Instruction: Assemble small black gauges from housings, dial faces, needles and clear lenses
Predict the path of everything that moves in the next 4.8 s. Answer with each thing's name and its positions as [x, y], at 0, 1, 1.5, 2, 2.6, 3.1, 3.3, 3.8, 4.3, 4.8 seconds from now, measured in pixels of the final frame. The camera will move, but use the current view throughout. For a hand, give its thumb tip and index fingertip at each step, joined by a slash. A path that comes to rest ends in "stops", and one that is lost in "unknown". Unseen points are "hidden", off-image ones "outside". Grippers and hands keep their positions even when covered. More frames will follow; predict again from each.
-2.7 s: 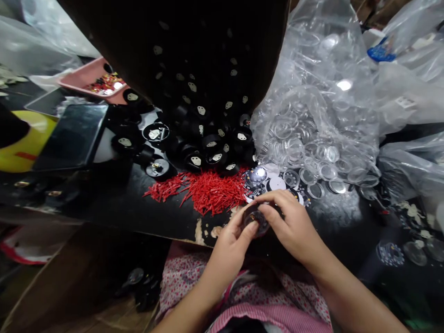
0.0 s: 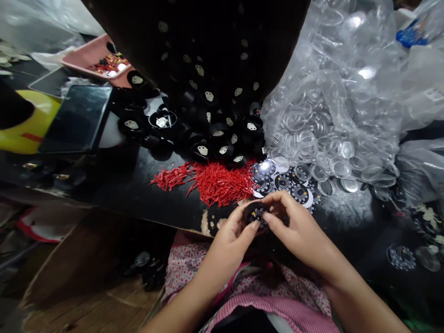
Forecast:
black round gauge housing: [256, 215] [232, 204] hidden hidden [247, 203] [247, 209] [247, 211] [251, 204] [255, 205] [261, 210]
black printed dial face: [259, 217] [231, 204] hidden hidden [248, 204] [249, 211] [249, 214] [252, 204] [258, 206] [258, 207]
red gauge needle: hidden hidden [251, 208] [249, 210] [250, 211] [266, 211] [266, 212] [269, 214] [265, 221] [255, 233]
left hand: [260, 221]/[261, 203] [233, 203]/[239, 197] unknown
right hand: [266, 215]/[263, 207] [254, 202]/[256, 206] [256, 209]/[258, 216] [257, 209]/[255, 216] [258, 214]/[256, 221] [272, 210]/[273, 218] [268, 213]/[268, 221] [279, 211]/[274, 219] [273, 221]/[266, 222] [263, 232]/[258, 235]

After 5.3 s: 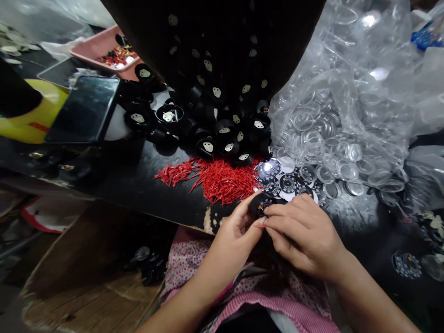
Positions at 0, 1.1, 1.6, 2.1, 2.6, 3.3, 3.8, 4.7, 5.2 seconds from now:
black round gauge housing: [262, 206] [261, 207] [264, 211] [262, 216] [259, 207] [267, 206] [266, 208] [245, 234] hidden
black round gauge housing: [207, 146] [207, 146] [207, 146] [207, 146] [207, 146] [207, 146] [207, 146] [207, 146] [211, 159]
red gauge needle: [262, 223] [265, 213] [264, 212] [262, 211] [261, 209] [267, 208] hidden hidden hidden
clear round lens: hidden hidden hidden hidden hidden [309, 173] [268, 207] [246, 236] hidden
left hand: [267, 216]/[265, 191] [266, 215]/[263, 199] [269, 216]/[266, 207] [268, 225]/[263, 212] [265, 214]/[262, 195] [258, 201]/[262, 192] [259, 200]/[268, 197] [239, 240]/[243, 217] [207, 153]/[195, 137]
right hand: [272, 228]/[265, 228] [271, 214]/[272, 224] [275, 218]/[277, 229] [273, 223]/[275, 236] [273, 211]/[267, 212] [306, 175]/[307, 166] [269, 217]/[263, 195] [253, 201]/[257, 220] [248, 226]/[248, 236]

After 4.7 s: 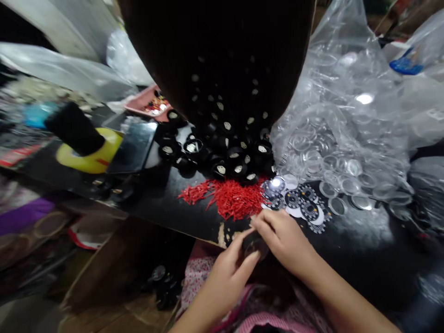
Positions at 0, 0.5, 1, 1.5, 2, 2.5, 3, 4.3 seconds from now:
black round gauge housing: [220, 170] [224, 181] [228, 194] [261, 213] [273, 217] [266, 248] [237, 238] [262, 221]
black printed dial face: hidden hidden [296, 199] [287, 208] [277, 221] [257, 230] [238, 240] [263, 223]
left hand: [249, 251]/[252, 230] [220, 174]/[210, 162] [231, 198]/[224, 184] [250, 199]/[266, 199] [271, 220]/[271, 204] [264, 253]/[266, 235] [238, 238]/[238, 224] [265, 228]/[263, 217]
right hand: [260, 214]/[264, 231] [256, 238]/[257, 247] [294, 199]/[294, 191] [297, 208]/[290, 206] [279, 211]/[285, 214] [280, 245]/[271, 238] [264, 223]/[265, 228] [272, 227]/[272, 236]

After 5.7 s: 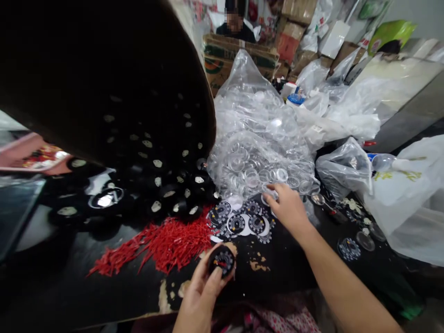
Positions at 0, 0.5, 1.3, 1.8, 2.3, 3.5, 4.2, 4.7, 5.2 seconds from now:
black round gauge housing: [221, 262] [225, 266] [233, 273] outside hidden hidden hidden hidden hidden
black round gauge housing: [156, 206] hidden hidden hidden hidden [211, 269] [217, 251] [220, 254] [194, 278]
black printed dial face: hidden hidden hidden hidden hidden [238, 228] [224, 245] [218, 255] [191, 280]
clear round lens: [271, 194] [260, 218] [234, 274] hidden hidden hidden hidden hidden hidden

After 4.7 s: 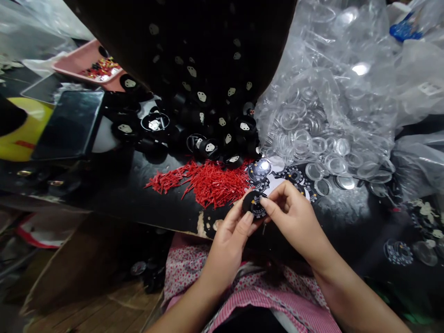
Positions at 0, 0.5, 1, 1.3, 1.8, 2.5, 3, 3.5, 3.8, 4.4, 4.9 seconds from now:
black round gauge housing: [255, 205] [226, 216] [231, 206] [230, 206] [248, 203] [248, 211] [253, 206] [250, 207] [256, 210] [242, 210] [256, 206]
black printed dial face: [258, 206] [228, 217] [232, 206] [231, 207] [250, 204] hidden hidden [251, 208] [257, 211] [242, 210] [257, 207]
red gauge needle: hidden hidden [248, 202] [254, 205] [253, 209] hidden hidden [251, 208] [257, 212] [242, 210] [257, 208]
clear round lens: hidden hidden hidden hidden hidden hidden hidden [326, 187] [331, 190] [339, 200] [262, 205]
left hand: [251, 211]/[251, 194] [232, 219]/[231, 206] [230, 206]/[232, 197] [226, 205]/[234, 194] [252, 210]/[249, 196] [249, 218]/[250, 200] [252, 212]/[251, 197] [246, 207]/[247, 195] [249, 206]/[252, 197] [231, 202]/[244, 197] [243, 202]/[253, 197]
right hand: [263, 199]/[270, 204] [257, 206]/[252, 204] [251, 203]/[254, 205] [258, 207]/[261, 213] [259, 208]/[260, 216] [259, 216]/[265, 231] [260, 210]/[257, 215] [309, 190]/[312, 183] [325, 193]/[325, 183] [327, 196]/[329, 201] [274, 206]/[264, 195]

